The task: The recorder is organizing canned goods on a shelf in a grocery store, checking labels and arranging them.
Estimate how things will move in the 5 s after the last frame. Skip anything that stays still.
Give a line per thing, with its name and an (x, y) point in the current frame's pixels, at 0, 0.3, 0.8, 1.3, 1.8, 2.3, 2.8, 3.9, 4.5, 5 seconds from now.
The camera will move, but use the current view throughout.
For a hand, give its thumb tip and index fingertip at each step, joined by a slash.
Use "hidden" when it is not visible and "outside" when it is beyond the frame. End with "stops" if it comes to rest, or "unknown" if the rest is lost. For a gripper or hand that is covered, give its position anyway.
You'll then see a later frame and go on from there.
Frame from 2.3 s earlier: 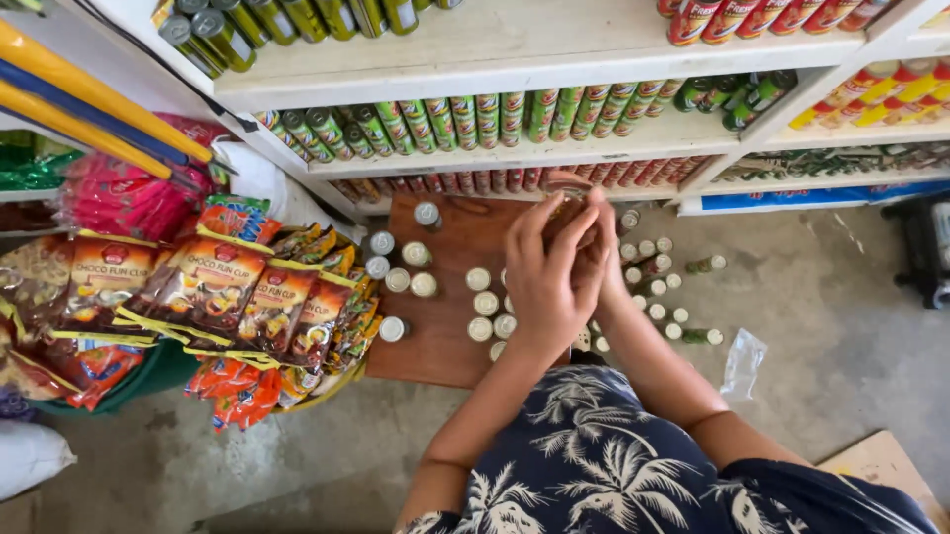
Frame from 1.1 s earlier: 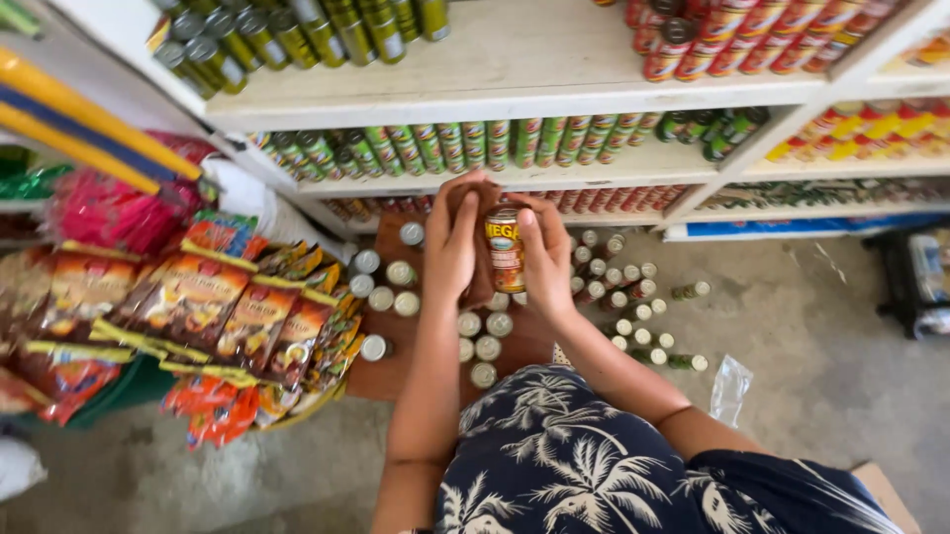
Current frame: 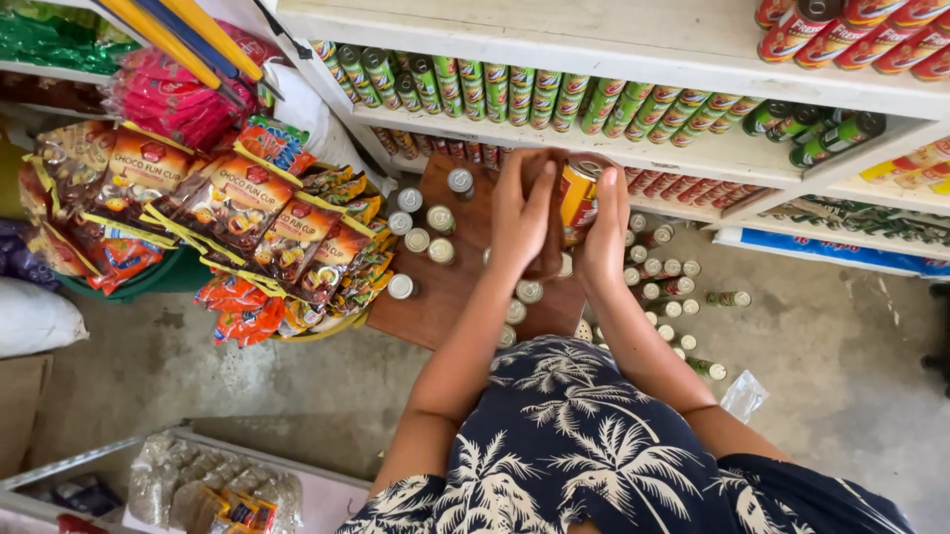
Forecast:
yellow Mega sardine can: (580, 200) (586, 192) (587, 191) (586, 213) (580, 209) (582, 211) (582, 219) (591, 216) (593, 210) (607, 204)
brown cloth: (546, 223) (571, 244) (570, 246) (554, 220) (544, 224) (544, 230) (539, 248) (561, 281) (559, 232) (563, 253)
left hand: (552, 169)/(557, 154) (589, 216)/(596, 202) (583, 221)/(585, 204) (569, 180)/(566, 165) (557, 175)/(560, 167) (557, 182)/(558, 177) (557, 195)/(556, 188) (571, 224)/(569, 215) (587, 227)/(586, 219) (579, 230)/(577, 227)
right hand: (601, 147)/(612, 146) (620, 176)/(583, 169) (598, 187)/(585, 182) (639, 182)/(583, 180) (621, 151)/(596, 163) (583, 178)/(593, 178) (636, 169)/(592, 174) (596, 207)/(592, 201) (622, 187)/(586, 196) (630, 187)/(604, 192)

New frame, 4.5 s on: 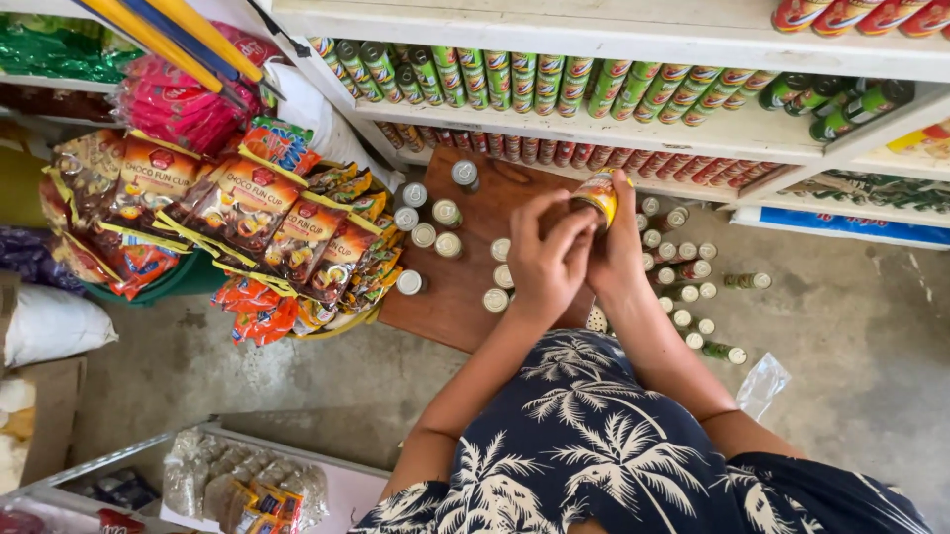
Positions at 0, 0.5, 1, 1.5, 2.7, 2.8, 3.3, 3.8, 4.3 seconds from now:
yellow Mega sardine can: (597, 200) (611, 194) (608, 205) (597, 219) (600, 196) (626, 161) outside outside hidden
brown cloth: (561, 225) (565, 247) (557, 247) (517, 229) (520, 247) (505, 261) (455, 322) (478, 307) (462, 323)
left hand: (590, 219)/(589, 212) (582, 223)/(580, 219) (573, 227)/(569, 226) (522, 204)/(512, 188) (541, 242)/(528, 233) (527, 257)/(516, 250) (465, 312)/(455, 305) (490, 300)/(484, 290) (477, 313)/(472, 303)
right hand: (626, 176)/(590, 186) (634, 177)/(608, 181) (629, 185)/(606, 187) (556, 231)/(605, 187) (578, 208)/(602, 165) (597, 171)/(634, 131) outside outside outside

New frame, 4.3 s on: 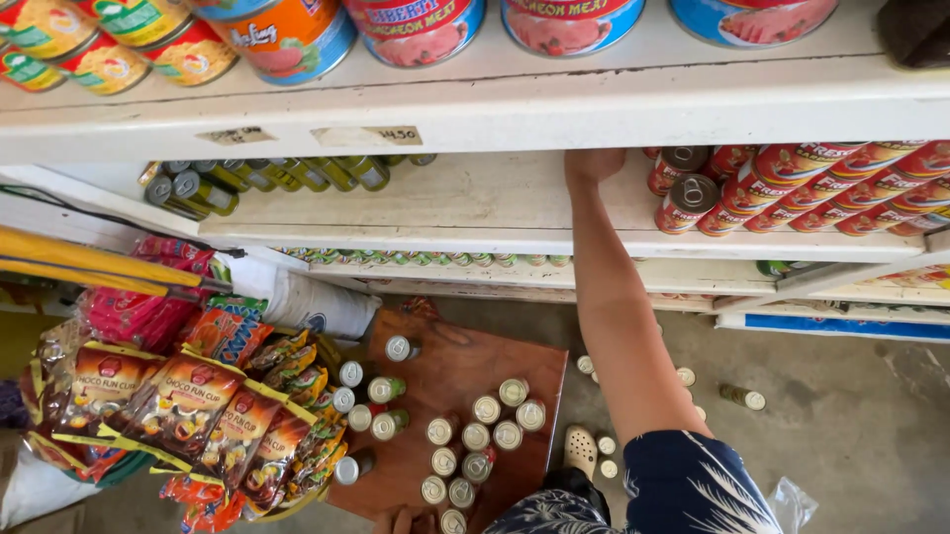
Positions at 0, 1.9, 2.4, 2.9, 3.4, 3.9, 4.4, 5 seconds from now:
brown cloth: (416, 524) (418, 527) (397, 494) (399, 507) (453, 485) (391, 473) (396, 491) (425, 493)
red Fresca sardine can: (530, 417) (530, 417) (530, 417) (546, 403) (494, 498) outside outside outside
left hand: (433, 507)/(426, 497) (426, 531)/(418, 509) (367, 462)/(380, 447) (355, 492)/(395, 456) (467, 486)/(451, 440) (382, 485)/(403, 438) (403, 479)/(411, 448) (438, 480)/(442, 459)
right hand: (561, 127)/(592, 112) (588, 102)/(597, 115) (556, 377)/(571, 355) (544, 400)/(563, 370) (528, 426)/(534, 393) (506, 447)/(471, 409) (498, 452)/(461, 432) (470, 469)/(474, 440)

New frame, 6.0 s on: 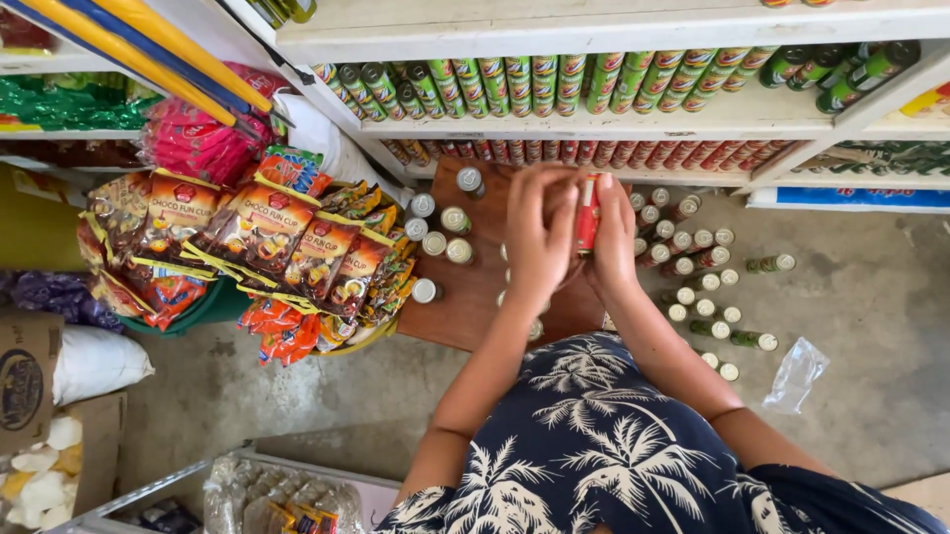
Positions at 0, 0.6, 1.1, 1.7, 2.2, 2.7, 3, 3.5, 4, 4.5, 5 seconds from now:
brown cloth: (558, 211) (562, 216) (571, 228) (549, 228) (559, 276) (561, 258) (542, 253) (566, 266) (561, 262) (525, 231) (533, 234)
red Fresca sardine can: (586, 215) (587, 212) (595, 204) (584, 219) (602, 187) (604, 196) (605, 190) (607, 193) (604, 197) (566, 226) (559, 242)
left hand: (572, 193)/(572, 175) (571, 202)/(568, 188) (582, 214)/(581, 201) (560, 211)/(554, 193) (565, 235)/(561, 221) (575, 237)/(564, 221) (555, 236)/(545, 223) (578, 245)/(570, 240) (578, 247)/(568, 244) (552, 224)/(547, 210) (551, 238)/(550, 225)
right hand: (607, 181)/(587, 183) (592, 180)/(580, 164) (584, 185)/(582, 171) (582, 187)/(581, 175) (648, 152)/(607, 164) (608, 177)/(609, 175) (615, 170)/(606, 176) (617, 176)/(612, 185) (603, 179)/(607, 183) (540, 222)/(558, 191) (531, 233)/(544, 204)

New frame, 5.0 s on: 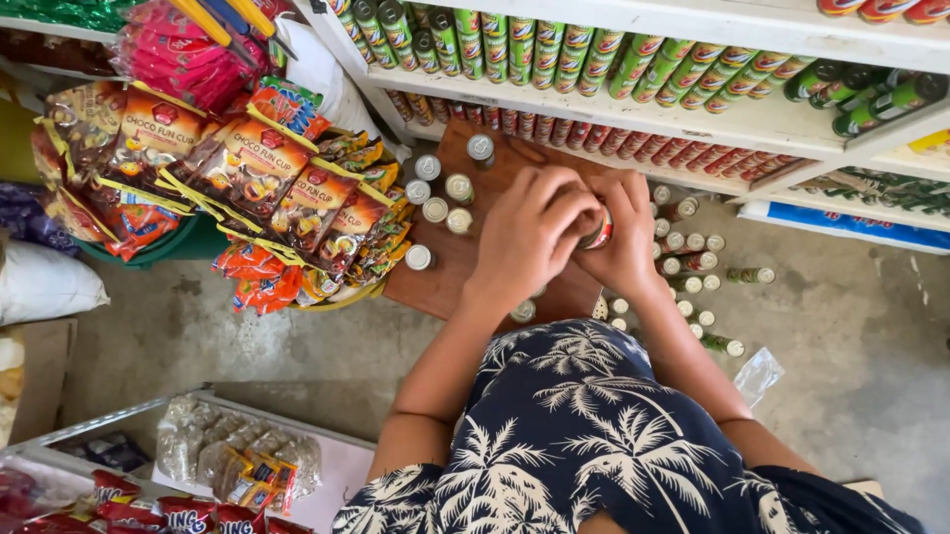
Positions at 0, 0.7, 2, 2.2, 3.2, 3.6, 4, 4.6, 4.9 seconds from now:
brown cloth: (572, 215) (549, 249) (488, 289) (498, 290) (481, 295) (453, 254) (479, 235) (647, 150) (627, 188)
red Fresca sardine can: (594, 227) (593, 222) outside outside hidden hidden hidden hidden hidden
red Fresca sardine can: (580, 224) (580, 224) (580, 224) (580, 224) (580, 224) (583, 198) (600, 202) (665, 136) (642, 126)
left hand: (588, 221)/(592, 208) (565, 262)/(572, 242) (496, 293)/(491, 278) (506, 292)/(503, 279) (489, 258)/(474, 256) (415, 237)/(445, 235) (445, 205)/(463, 207) (671, 165)/(659, 110) (662, 180)/(660, 143)
right hand: (564, 213)/(585, 185) (575, 241)/(595, 192) outside outside (662, 58)/(695, 11) (570, 228)/(592, 188) (590, 210)/(617, 187) (675, 115)/(634, 131) (676, 110)/(629, 131)

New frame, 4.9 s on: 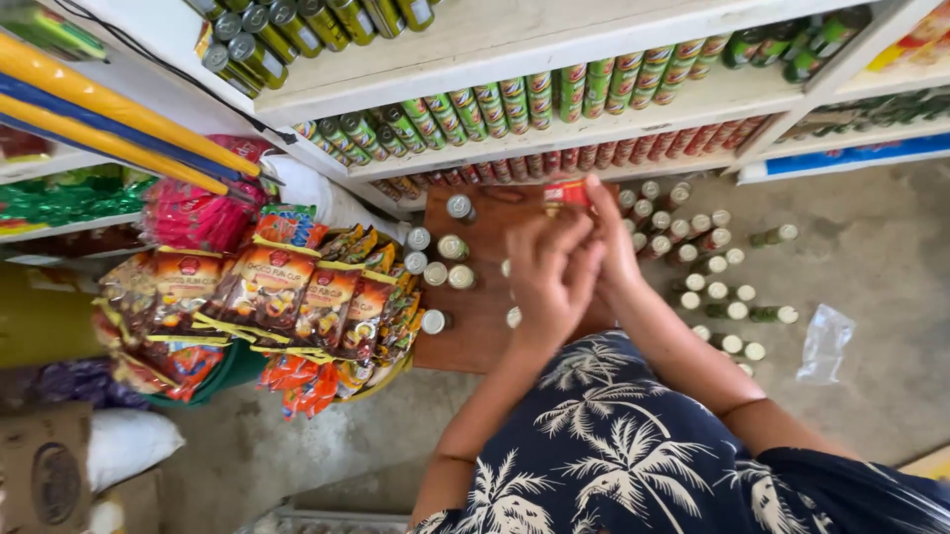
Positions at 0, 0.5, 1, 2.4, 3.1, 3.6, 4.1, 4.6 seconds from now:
brown cloth: (572, 260) (570, 249) (564, 235) (552, 245) (583, 250) (573, 242) (557, 259) (553, 246)
red Fresca sardine can: (570, 200) (584, 207) (597, 227) (585, 238) (593, 217) (594, 215) (580, 233) (586, 233)
left hand: (600, 244)/(584, 217) (596, 245)/(582, 226) (587, 237)/(571, 217) (555, 202)/(560, 194) (607, 252)/(596, 231) (597, 247)/(587, 228) (554, 206)/(553, 194) (560, 205)/(555, 198)
right hand: (597, 176)/(566, 202) (608, 173)/(576, 202) (606, 191)/(584, 189) (602, 217)/(600, 184) (619, 207)/(591, 200) (624, 188)/(609, 196) (605, 196)/(604, 191) (627, 194)/(591, 203)

